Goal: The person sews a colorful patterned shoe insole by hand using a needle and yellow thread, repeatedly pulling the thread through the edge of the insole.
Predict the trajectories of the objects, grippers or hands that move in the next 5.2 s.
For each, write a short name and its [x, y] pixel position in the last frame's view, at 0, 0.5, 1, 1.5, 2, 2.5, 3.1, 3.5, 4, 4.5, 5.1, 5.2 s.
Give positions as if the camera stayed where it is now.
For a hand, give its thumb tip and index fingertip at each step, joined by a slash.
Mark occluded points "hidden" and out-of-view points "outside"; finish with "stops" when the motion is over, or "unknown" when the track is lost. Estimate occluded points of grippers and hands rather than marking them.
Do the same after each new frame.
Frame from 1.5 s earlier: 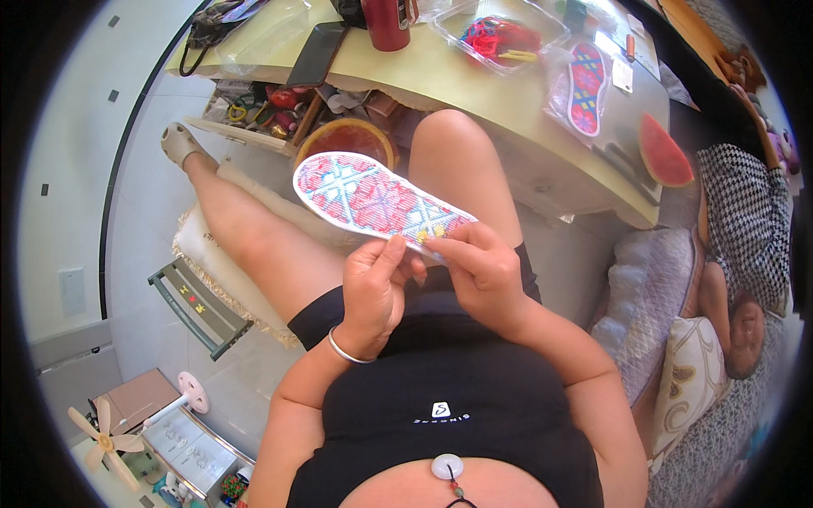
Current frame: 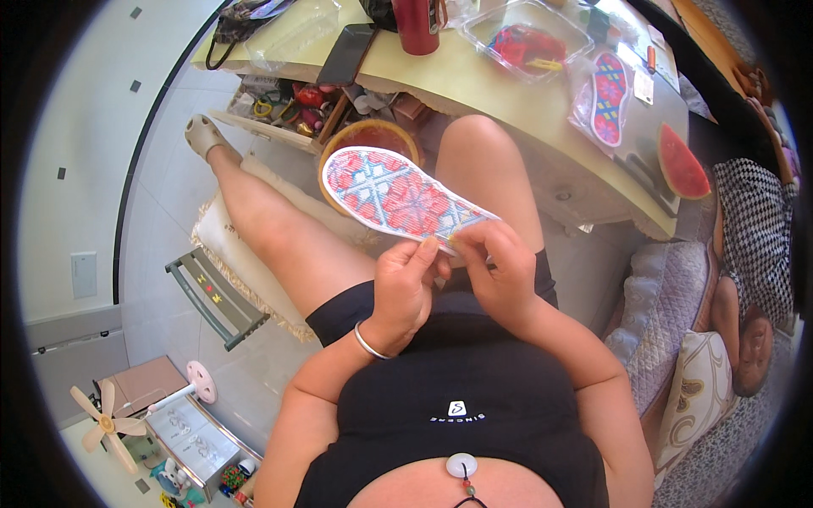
colorful patterned shoe insole: [412, 202] [420, 206] [411, 204] [457, 171] [446, 159] [429, 164] [455, 161] [475, 162] [494, 173] [490, 205] stops
sewing needle with yellow thread: [451, 240] [456, 240] [452, 231] [482, 216] [457, 192] [439, 190] [467, 195] [476, 200] [501, 170] [515, 179] [530, 191] [517, 203]
left hand: [429, 239]/[443, 246] [427, 234]/[442, 243] [448, 237]/[456, 236] [475, 219]/[472, 228] [452, 203]/[449, 208] [438, 202]/[432, 211] [461, 198]/[463, 207] [471, 209]/[470, 205] [478, 211]/[477, 206] [467, 220]/[470, 224] [477, 233]/[478, 234] [477, 236]/[475, 235]
right hand: [466, 245]/[466, 239] [468, 245]/[468, 236] [470, 235]/[466, 223] [487, 212]/[492, 210] [463, 189]/[466, 189] [446, 184]/[449, 185] [474, 197]/[474, 190] [477, 198]/[479, 193] [493, 171]/[494, 176] [594, 114]/[595, 114] [537, 192]/[535, 190] [524, 205]/[523, 204]

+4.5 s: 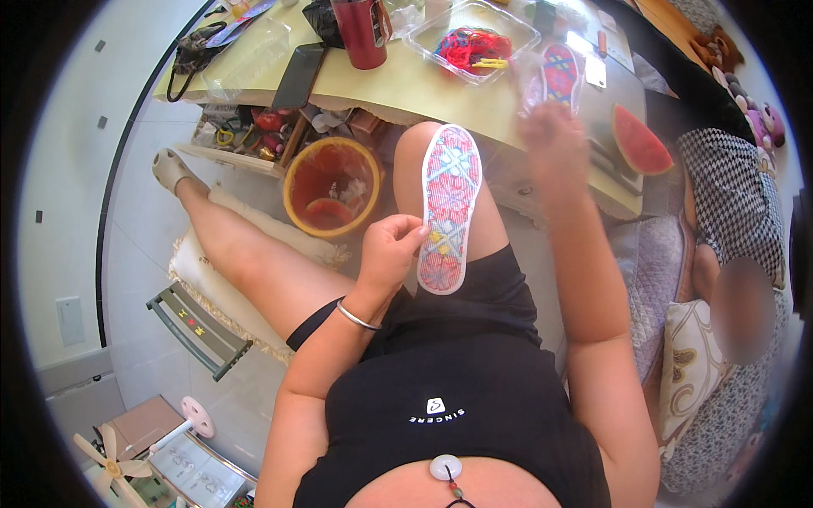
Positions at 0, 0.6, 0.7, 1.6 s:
sewing needle with yellow thread: [469, 180] [486, 190] [475, 203] [458, 210]
left hand: [428, 226]/[431, 229] [439, 238]/[441, 238] [440, 240]/[439, 240] [439, 239]/[433, 246]
right hand: [543, 105]/[544, 106] [493, 190]/[491, 189] [482, 204]/[481, 203] [466, 210]/[467, 210]

